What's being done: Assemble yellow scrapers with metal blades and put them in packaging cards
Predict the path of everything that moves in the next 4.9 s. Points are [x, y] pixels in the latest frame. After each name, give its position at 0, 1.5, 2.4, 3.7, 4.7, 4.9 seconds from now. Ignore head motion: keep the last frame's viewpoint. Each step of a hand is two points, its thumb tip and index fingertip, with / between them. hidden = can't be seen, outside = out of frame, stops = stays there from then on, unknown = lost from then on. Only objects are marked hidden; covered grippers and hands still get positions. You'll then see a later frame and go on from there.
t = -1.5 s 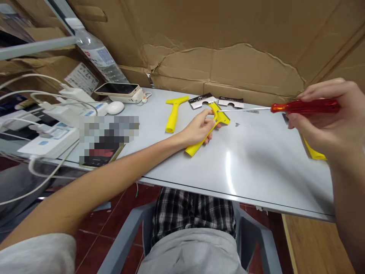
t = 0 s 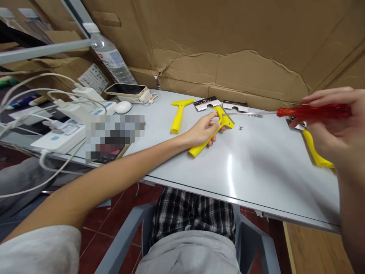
red-handled screwdriver: [290, 112] [282, 117] [291, 115] [289, 118] [286, 117] [288, 113]
right hand: [301, 127]/[313, 105] [286, 127]/[306, 108] [295, 123]/[311, 107] [296, 122]/[307, 110] [292, 122]/[311, 106] [295, 117]/[320, 106]

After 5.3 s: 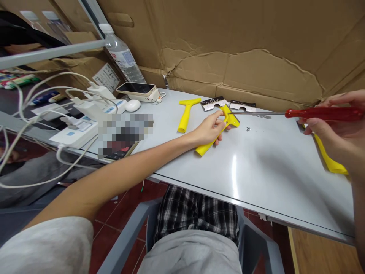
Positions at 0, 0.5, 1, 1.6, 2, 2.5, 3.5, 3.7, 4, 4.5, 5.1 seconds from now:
red-handled screwdriver: [298, 113] [301, 114] [302, 115] [300, 116] [299, 119] [299, 119] [301, 121] [303, 118] [304, 119] [307, 117] [278, 123]
left hand: [228, 123]/[229, 120] [230, 123]/[232, 120] [230, 123]/[232, 119] [228, 123]/[231, 120] [226, 123]/[230, 120] [227, 123]/[230, 120] [228, 123]/[231, 120] [227, 124]/[231, 121] [227, 126]/[230, 123] [228, 125]/[231, 120] [228, 115]/[225, 106]
right hand: [294, 134]/[331, 96] [304, 126]/[335, 98] [305, 124]/[326, 100] [303, 132]/[324, 96] [302, 132]/[317, 113] [304, 133]/[317, 114] [307, 130]/[318, 116] [310, 126]/[318, 116] [311, 126]/[320, 115] [317, 116]/[318, 118] [284, 123]/[283, 123]

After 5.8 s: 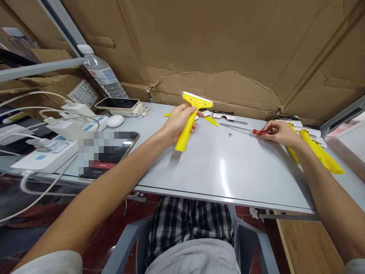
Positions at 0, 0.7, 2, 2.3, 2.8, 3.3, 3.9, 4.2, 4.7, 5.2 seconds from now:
yellow scraper: [189, 123] [216, 138] [222, 137] [221, 137] [245, 119] [262, 115] [251, 119] [251, 122] [247, 127] [240, 130]
black and white packaging card: [204, 113] [204, 113] [201, 119] [199, 118] [211, 118] [227, 129] [230, 136] [232, 135] [225, 134] [227, 137]
left hand: [198, 109]/[198, 109] [221, 124]/[216, 127] [202, 124]/[197, 112] [202, 122]/[197, 105] [210, 124]/[204, 102] [220, 138]/[221, 124] [223, 139]/[220, 123] [224, 138]/[218, 120] [225, 134]/[217, 127] [228, 137]/[222, 133]
right hand: [260, 136]/[265, 132] [212, 149]/[209, 145] [220, 145]/[218, 147] [218, 147]/[216, 148] [240, 121]/[237, 126] [252, 112]/[254, 121] [243, 121]/[238, 123] [237, 127]/[233, 128] [232, 130]/[230, 131] [228, 134]/[223, 136]

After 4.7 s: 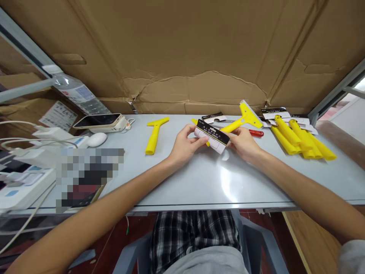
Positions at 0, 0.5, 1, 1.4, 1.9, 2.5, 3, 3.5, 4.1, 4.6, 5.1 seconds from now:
yellow scraper: [234, 126] [227, 130] [222, 120] [218, 117] [222, 140] [218, 173] [218, 158] [211, 154] [205, 157] [205, 158] [281, 116]
black and white packaging card: [212, 137] [213, 140] [208, 130] [210, 128] [230, 111] [213, 145] [204, 137] [202, 135] [202, 137] [199, 137] [259, 100]
left hand: [210, 136]/[202, 130] [213, 139]/[209, 136] [210, 136]/[212, 139] [214, 144]/[217, 138] [219, 164]/[223, 156] [213, 141]/[214, 142] [200, 135]/[200, 134] [195, 131]/[196, 130] [193, 175]/[195, 159] [195, 177]/[195, 158] [191, 176]/[191, 161]
right hand: [217, 132]/[217, 132] [213, 136]/[211, 138] [213, 138]/[211, 134] [221, 127]/[220, 131] [237, 111]/[237, 120] [223, 127]/[234, 132] [207, 153]/[213, 132] [214, 148]/[214, 152] [215, 163]/[215, 146] [197, 151]/[203, 142] [269, 114]/[266, 103]

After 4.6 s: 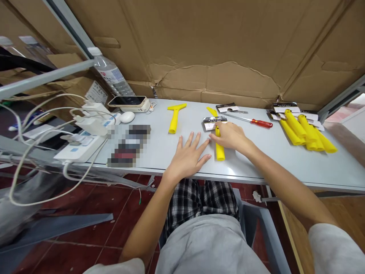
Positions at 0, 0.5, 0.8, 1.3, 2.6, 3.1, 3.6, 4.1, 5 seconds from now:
yellow scraper: [218, 141] [291, 108] [314, 117] [297, 122] [305, 122] stops
yellow scraper: [175, 118] [175, 118] [175, 118] [175, 118] [210, 121] [214, 128] [214, 129] [213, 135] [213, 135]
black and white packaging card: [214, 123] [273, 93] [301, 103] [285, 108] [300, 106] stops
metal scraper blade: [241, 112] [241, 112] [241, 112] [241, 112] [241, 112] [242, 115] [248, 109] [231, 109] [234, 107]
left hand: [210, 155]/[209, 140] [207, 153]/[205, 143] [206, 153]/[205, 143] [189, 130]/[188, 123] [215, 115]/[218, 110] [224, 119]/[224, 119] [224, 121]/[223, 117] [223, 124]/[223, 114] [228, 119]/[225, 117]
right hand: [212, 134]/[217, 128] [281, 106]/[279, 97] [304, 109]/[310, 104] [281, 108]/[287, 105] [251, 118]/[244, 113] [246, 119]/[246, 115] [255, 109]/[255, 111] [236, 115]/[237, 121] [236, 118]/[235, 123]

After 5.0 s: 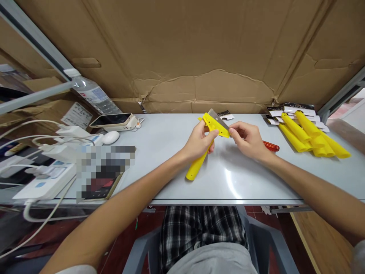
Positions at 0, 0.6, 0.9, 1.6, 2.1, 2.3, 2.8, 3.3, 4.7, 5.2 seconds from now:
yellow scraper: [204, 151] [204, 150] [203, 151] [203, 158] [202, 155] [200, 158] [198, 154] [202, 156] stops
metal scraper blade: [220, 120] [222, 119] [220, 120] [239, 128] [239, 128] [235, 132] [225, 138] [223, 124] [218, 131] [216, 129]
left hand: [219, 130]/[215, 128] [223, 131]/[216, 127] [222, 131]/[216, 128] [228, 141]/[224, 140] [223, 131]/[220, 136] [228, 136]/[222, 141] [223, 132]/[217, 135] [226, 135]/[222, 134] [219, 133]/[217, 136] [216, 128]/[215, 134]
right hand: [228, 129]/[228, 133] [231, 126]/[231, 131] [229, 128]/[229, 133] [226, 132]/[229, 132] [227, 131]/[228, 133] [224, 135]/[224, 138] [228, 145]/[229, 143] [226, 135]/[227, 128] [221, 139]/[220, 141] [221, 141]/[223, 143]

